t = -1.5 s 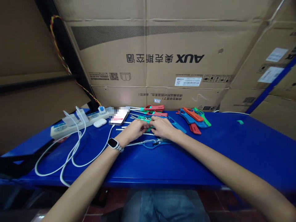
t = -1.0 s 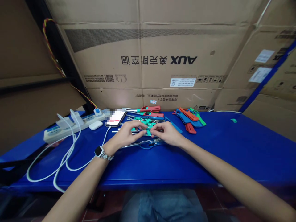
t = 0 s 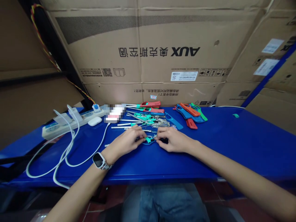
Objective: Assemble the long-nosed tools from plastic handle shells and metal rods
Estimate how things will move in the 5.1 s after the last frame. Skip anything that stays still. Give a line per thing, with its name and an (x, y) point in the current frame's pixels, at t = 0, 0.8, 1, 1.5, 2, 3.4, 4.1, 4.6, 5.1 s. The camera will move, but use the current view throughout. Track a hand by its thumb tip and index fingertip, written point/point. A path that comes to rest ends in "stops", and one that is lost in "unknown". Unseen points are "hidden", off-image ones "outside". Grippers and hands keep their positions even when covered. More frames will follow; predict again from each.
left hand: (145, 138)/(147, 140) (146, 138)/(147, 139) (145, 142)/(144, 142) (144, 144)/(143, 146) (143, 141)/(148, 136) (138, 143)/(139, 144) (140, 133)/(143, 132) (164, 114)/(167, 114) (170, 112)/(171, 113)
right hand: (159, 141)/(158, 144) (148, 140)/(148, 138) (149, 140)/(149, 139) (149, 140)/(149, 141) (148, 141)/(149, 140) (151, 141)/(153, 142) (156, 132)/(153, 133) (174, 122)/(175, 119) (175, 123)/(175, 118)

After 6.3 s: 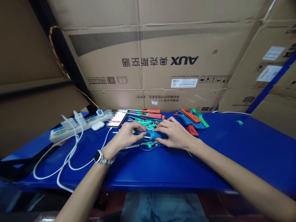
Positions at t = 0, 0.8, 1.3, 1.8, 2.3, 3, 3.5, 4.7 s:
blue handle shell cover: (154, 134) (150, 141) (149, 137) (150, 141) (149, 144) (151, 144) (150, 144) (151, 148)
left hand: (146, 133)/(146, 132) (138, 137)/(139, 142) (137, 137)/(140, 134) (138, 143)/(140, 139) (139, 146)/(139, 145) (140, 146)/(139, 146) (140, 146)/(139, 146) (138, 147)/(136, 147)
right hand: (156, 140)/(154, 133) (155, 137)/(154, 139) (157, 136)/(157, 140) (158, 143)/(155, 137) (157, 147)/(154, 141) (159, 146)/(155, 141) (159, 145)/(155, 140) (156, 153)/(154, 146)

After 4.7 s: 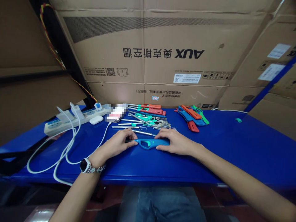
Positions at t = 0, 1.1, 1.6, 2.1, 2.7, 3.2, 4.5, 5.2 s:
blue lighter body with metal rod: (149, 145) (149, 144) (148, 144) (148, 144) (148, 145) (148, 143) (149, 144) (148, 137)
green plastic trigger: (148, 144) (149, 143) (148, 142) (148, 142) (149, 142) (149, 141) (149, 143) (151, 132)
blue handle shell cover: (153, 142) (152, 141) (152, 141) (152, 141) (152, 142) (152, 141) (152, 141) (152, 136)
left hand: (139, 142)/(136, 142) (137, 143)/(138, 142) (137, 145)/(136, 143) (138, 144)/(138, 139) (139, 144)/(137, 143) (138, 143)/(136, 142) (138, 145)/(135, 146) (137, 136)/(137, 135)
right hand: (157, 148)/(155, 141) (157, 145)/(154, 139) (156, 145)/(152, 138) (157, 143)/(152, 138) (157, 145)/(152, 138) (157, 143)/(152, 137) stops

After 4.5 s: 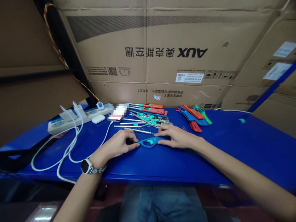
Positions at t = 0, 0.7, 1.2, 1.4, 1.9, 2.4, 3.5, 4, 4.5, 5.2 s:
blue lighter body with metal rod: (150, 143) (150, 136) (151, 129) (156, 120) (140, 123) (137, 116) (135, 122) (147, 125) (147, 127) (148, 128)
green plastic trigger: (151, 142) (153, 131) (154, 123) (155, 120) hidden hidden hidden hidden hidden hidden
blue handle shell cover: (154, 141) (154, 135) (155, 130) (159, 122) (138, 128) hidden hidden hidden hidden hidden
left hand: (140, 144)/(137, 145) (139, 135)/(139, 134) (141, 126)/(142, 123) (141, 113)/(139, 112) (150, 102)/(151, 110) (143, 117)/(139, 123) (141, 120)/(141, 124) (149, 127)/(147, 131) (151, 129)/(149, 132) (152, 129)/(149, 134)
right hand: (158, 143)/(153, 137) (158, 141)/(160, 139) (159, 135)/(163, 136) (162, 126)/(165, 134) (160, 128)/(160, 135) (163, 126)/(166, 131) (145, 123)/(145, 121) (173, 109)/(171, 114) (169, 115)/(172, 119) (169, 114)/(172, 119)

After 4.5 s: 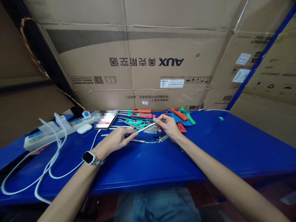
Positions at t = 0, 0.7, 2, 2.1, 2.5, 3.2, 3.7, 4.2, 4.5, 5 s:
small green collar: (156, 121) (156, 121) hidden hidden hidden (160, 123) (150, 126) (139, 130) (139, 133) (138, 134)
left hand: (138, 134)/(138, 138) (139, 134)/(137, 139) (140, 134)/(138, 136) (141, 134)/(139, 137) (142, 134)/(139, 140) (141, 135)/(142, 134) (142, 135)/(143, 136) (141, 136)/(141, 123) (139, 136)/(141, 123) (140, 138)/(143, 126)
right hand: (153, 119)/(158, 123) (153, 119)/(158, 123) (156, 115)/(161, 125) (157, 115)/(161, 125) (158, 113)/(160, 125) (160, 112)/(167, 124) (155, 115)/(164, 126) (137, 131)/(142, 133) (138, 134)/(140, 131) (137, 135)/(139, 133)

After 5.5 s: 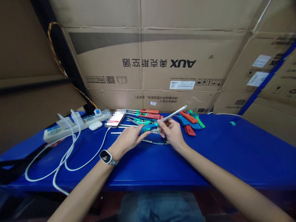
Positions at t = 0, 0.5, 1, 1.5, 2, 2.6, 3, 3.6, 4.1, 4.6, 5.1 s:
blue lighter body with metal rod: (148, 128) (148, 129) (148, 124) (156, 129) (151, 148) (148, 144) (145, 145) stops
blue handle shell cover: (146, 128) (147, 130) (146, 125) (158, 132) (154, 150) (151, 144) (149, 144) stops
small green collar: (156, 124) (156, 126) (155, 117) (151, 124) hidden hidden hidden (127, 148) stops
small clear-handled screwdriver: (183, 138) (183, 138) (183, 138) (183, 138) (183, 138) (183, 138) (185, 140) (186, 140) (180, 133) (152, 119) (157, 120)
left hand: (150, 132)/(145, 131) (152, 132)/(149, 131) (153, 127)/(153, 132) (151, 135)/(153, 132) (144, 143)/(136, 145) (149, 146)/(144, 143) (174, 132)/(174, 135) (174, 131)/(175, 133) (173, 127)/(172, 129) (147, 124)/(148, 127) (148, 127)/(149, 128)
right hand: (158, 120)/(160, 122) (157, 121)/(159, 123) (149, 127)/(150, 128) (153, 134)/(154, 133) (155, 157)/(152, 146) (151, 149)/(150, 142) (180, 134)/(182, 136) (181, 135)/(185, 137) (174, 131)/(178, 136) (146, 121)/(148, 123) (152, 119)/(153, 122)

